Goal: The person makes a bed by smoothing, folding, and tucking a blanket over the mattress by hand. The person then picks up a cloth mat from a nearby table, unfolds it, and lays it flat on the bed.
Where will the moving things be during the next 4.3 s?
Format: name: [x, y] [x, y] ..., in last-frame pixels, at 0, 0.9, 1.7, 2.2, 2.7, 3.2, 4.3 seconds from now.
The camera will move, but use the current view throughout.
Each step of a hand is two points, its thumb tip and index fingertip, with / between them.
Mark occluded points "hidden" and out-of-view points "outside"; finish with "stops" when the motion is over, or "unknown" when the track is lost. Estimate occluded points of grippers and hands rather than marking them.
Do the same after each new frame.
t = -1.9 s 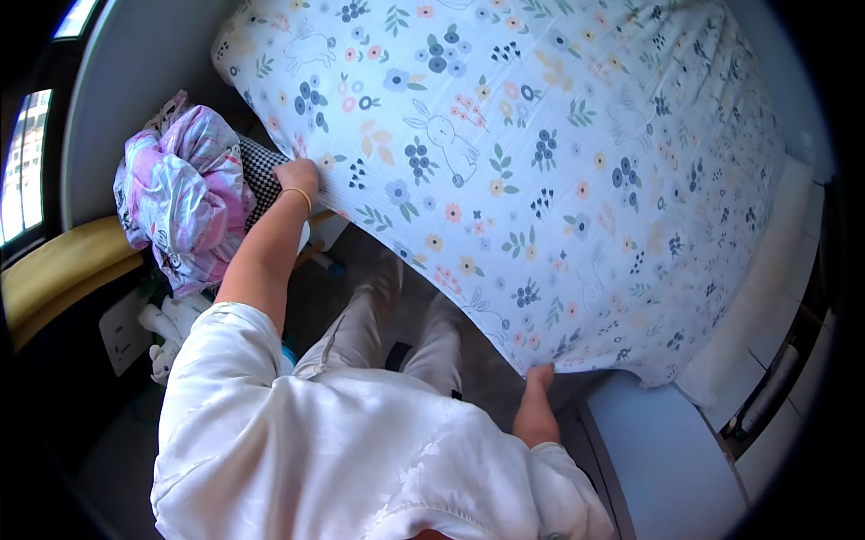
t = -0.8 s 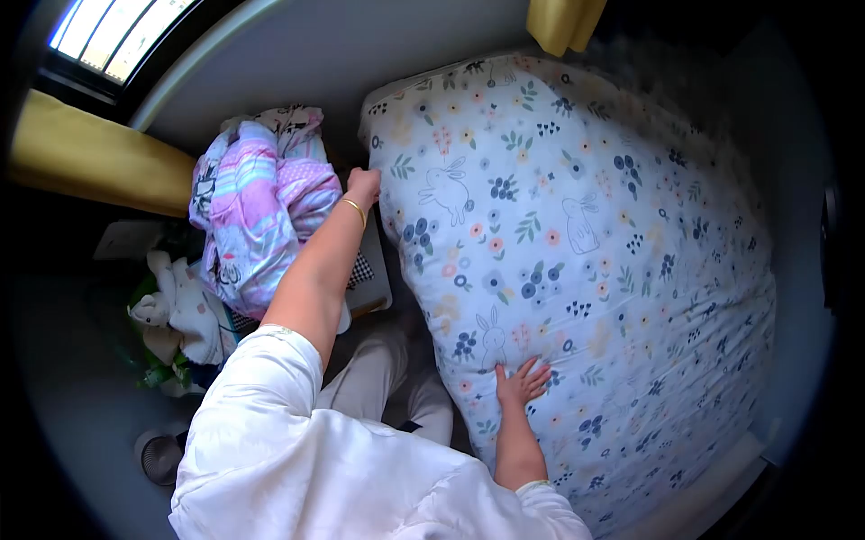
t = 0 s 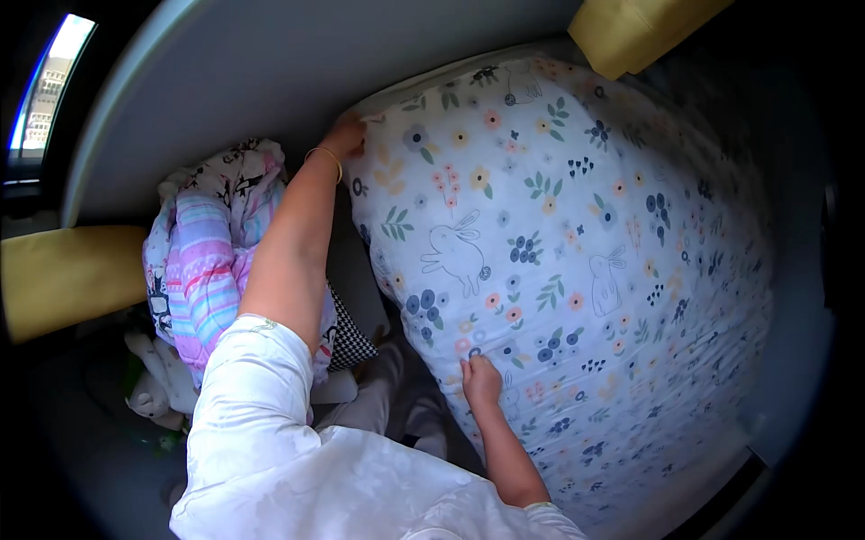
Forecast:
white floral bunny-print blanket: [629, 304] [675, 254] [606, 200] [590, 169] [651, 217] [641, 256] [598, 290]
left hand: [363, 127]/[365, 126] [410, 77]/[403, 66] [453, 56]/[449, 42] [461, 75]/[456, 56] [459, 69]/[458, 63] [473, 105]/[455, 80] [462, 499]/[463, 484]
right hand: [465, 363]/[470, 366] [590, 162]/[590, 154] [621, 20]/[621, 18] [575, 35]/[588, 26] [545, 183]/[558, 159] [539, 186]/[553, 161] outside

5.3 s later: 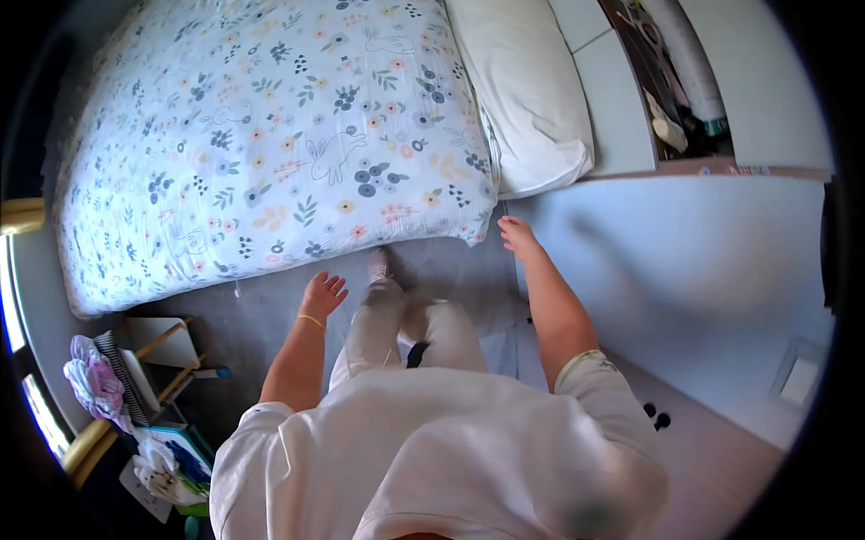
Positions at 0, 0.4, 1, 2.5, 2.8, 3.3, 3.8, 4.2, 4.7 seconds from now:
white floral bunny-print blanket: [277, 94] [285, 123] [270, 119] [141, 128] [130, 143] [125, 156] [117, 164] [165, 88] [241, 38]
left hand: [324, 272]/[330, 272] [365, 242]/[367, 240] [378, 273]/[382, 270] [186, 280]/[205, 280] [167, 279]/[185, 270] [175, 305]/[180, 305] [130, 283]/[123, 294] [173, 226]/[162, 215] [250, 119]/[234, 96]
right hand: [498, 221]/[502, 219] [488, 171]/[499, 162] [553, 156]/[547, 152] [233, 239]/[218, 217] [182, 234]/[178, 223] [176, 246]/[178, 243] [180, 242]/[172, 225] [173, 228]/[165, 208] [479, 94]/[495, 100]

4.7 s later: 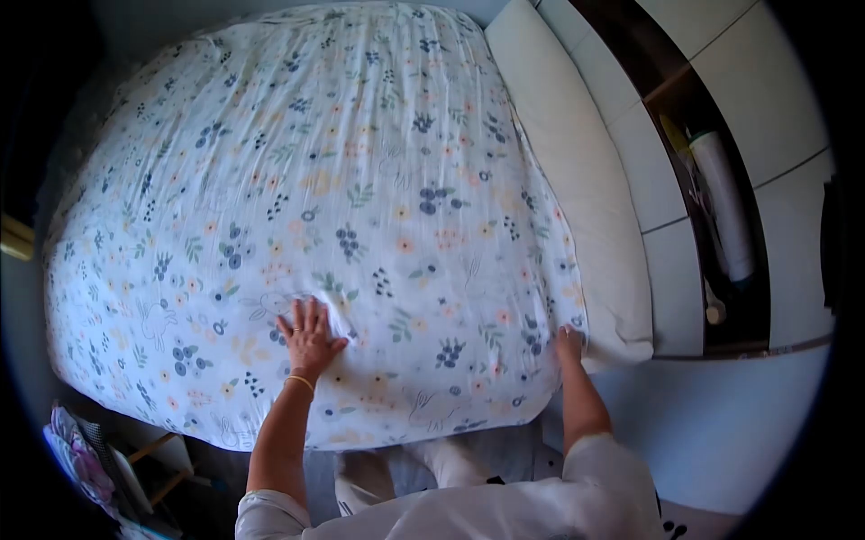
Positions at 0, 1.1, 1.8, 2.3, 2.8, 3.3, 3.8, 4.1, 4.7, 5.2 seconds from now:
white floral bunny-print blanket: [324, 209] [301, 132] [330, 111] [337, 52] [336, 55] [372, 34] [388, 93] [383, 75] [405, 36] [428, 21]
left hand: [344, 342]/[322, 306] [366, 251]/[347, 220] unknown
right hand: [558, 324]/[566, 325] [461, 179]/[483, 167] [462, 76]/[473, 68] [466, 64]/[475, 56] [405, 9]/[403, 7] [423, 18]/[422, 14] outside [464, 13]/[476, 8] [476, 13]/[478, 18] [511, 24]/[516, 21]

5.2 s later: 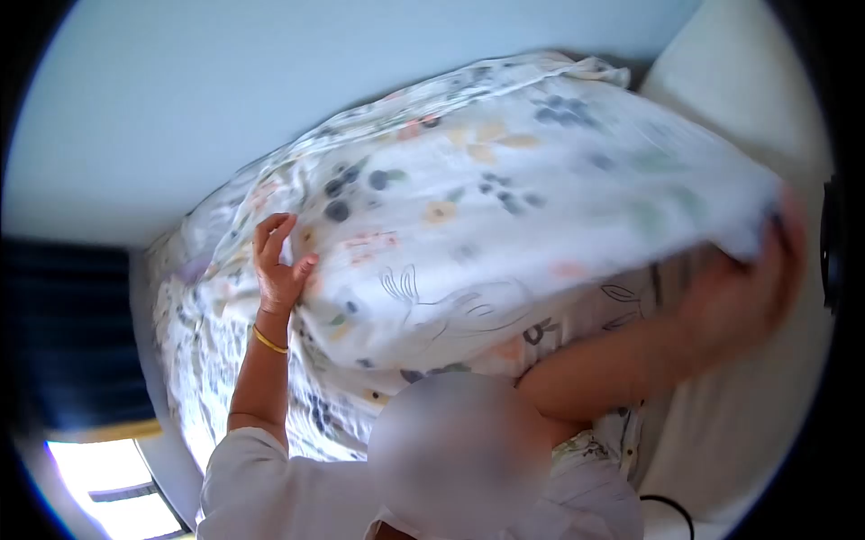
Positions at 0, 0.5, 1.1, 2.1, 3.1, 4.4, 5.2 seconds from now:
white floral bunny-print blanket: [378, 283] [348, 328] [311, 351] [344, 402] [392, 281] [382, 291] [399, 294]
left hand: [324, 258]/[293, 216] [262, 285]/[266, 279] [160, 280]/[160, 278] [94, 317]/[77, 314] [283, 147]/[283, 149] [357, 138]/[351, 144] [411, 118]/[395, 136]
right hand: [770, 222]/[788, 192] [755, 191]/[770, 164] [817, 302]/[822, 292] [735, 175]/[824, 222] [606, 74]/[619, 54] [435, 124]/[457, 106] [528, 78]/[538, 94]

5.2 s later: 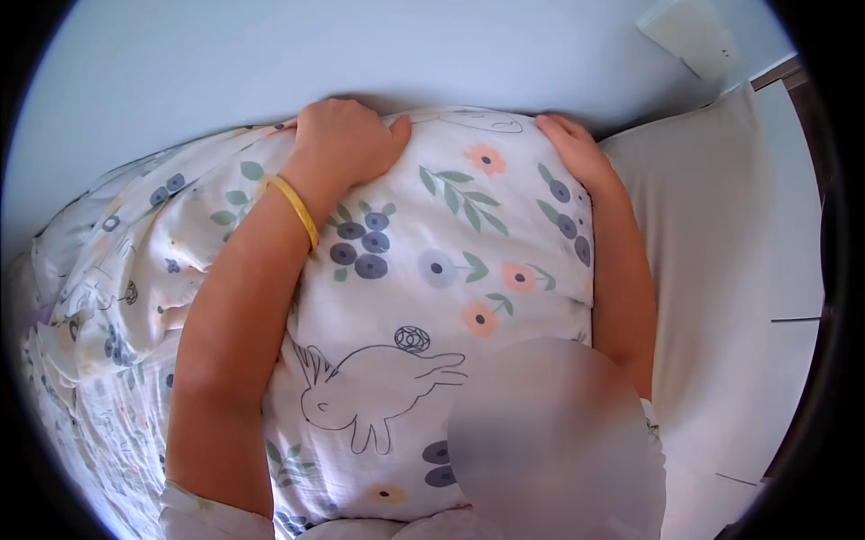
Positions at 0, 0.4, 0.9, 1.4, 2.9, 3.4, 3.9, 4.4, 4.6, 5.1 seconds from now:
white floral bunny-print blanket: [345, 351] [363, 364] [375, 362] [364, 372] [198, 450] [241, 483] [253, 474] stops
left hand: [406, 122]/[359, 141] [401, 114]/[359, 136] [392, 111]/[360, 125] [393, 116]/[360, 126] [244, 459]/[205, 418] [233, 480]/[197, 438] [134, 514]/[110, 502] [129, 507]/[108, 494] stops
right hand: [539, 111]/[525, 125] [597, 176]/[584, 174] [609, 273]/[582, 268] [572, 354]/[555, 359] [407, 304]/[431, 251] outside outside outside/[353, 539] outside/[361, 539] outside

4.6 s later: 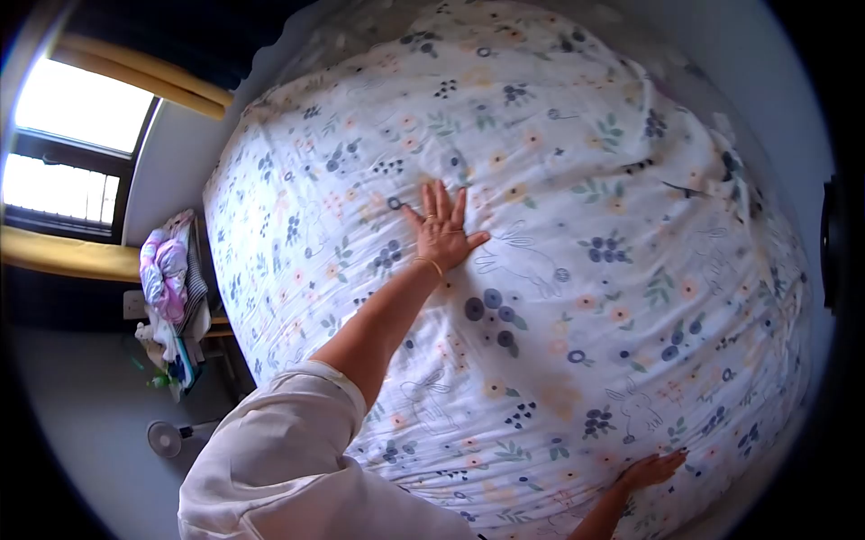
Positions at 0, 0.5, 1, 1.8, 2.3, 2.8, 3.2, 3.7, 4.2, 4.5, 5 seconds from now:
white floral bunny-print blanket: [527, 317] [527, 317] [527, 317] [527, 317] [527, 317] [527, 317] [417, 190] [409, 192] [388, 257] [399, 275] [277, 253]
left hand: [486, 236]/[459, 190] [482, 229]/[460, 186] [434, 190]/[441, 153] [393, 96]/[368, 67] [396, 104]/[371, 72] [395, 106]/[371, 73] [379, 87]/[365, 64] [407, 48]/[412, 48] [334, 148]/[348, 126] [366, 186]/[373, 188] [250, 203]/[266, 204]
right hand: [661, 453]/[684, 451] [665, 451]/[686, 449] [521, 273]/[549, 260] [528, 270]/[558, 262] [531, 127]/[554, 112] [530, 121]/[553, 108] [472, 155]/[499, 143] [370, 211]/[399, 199] [320, 272]/[336, 282] [348, 194]/[370, 206] [307, 159]/[359, 169]

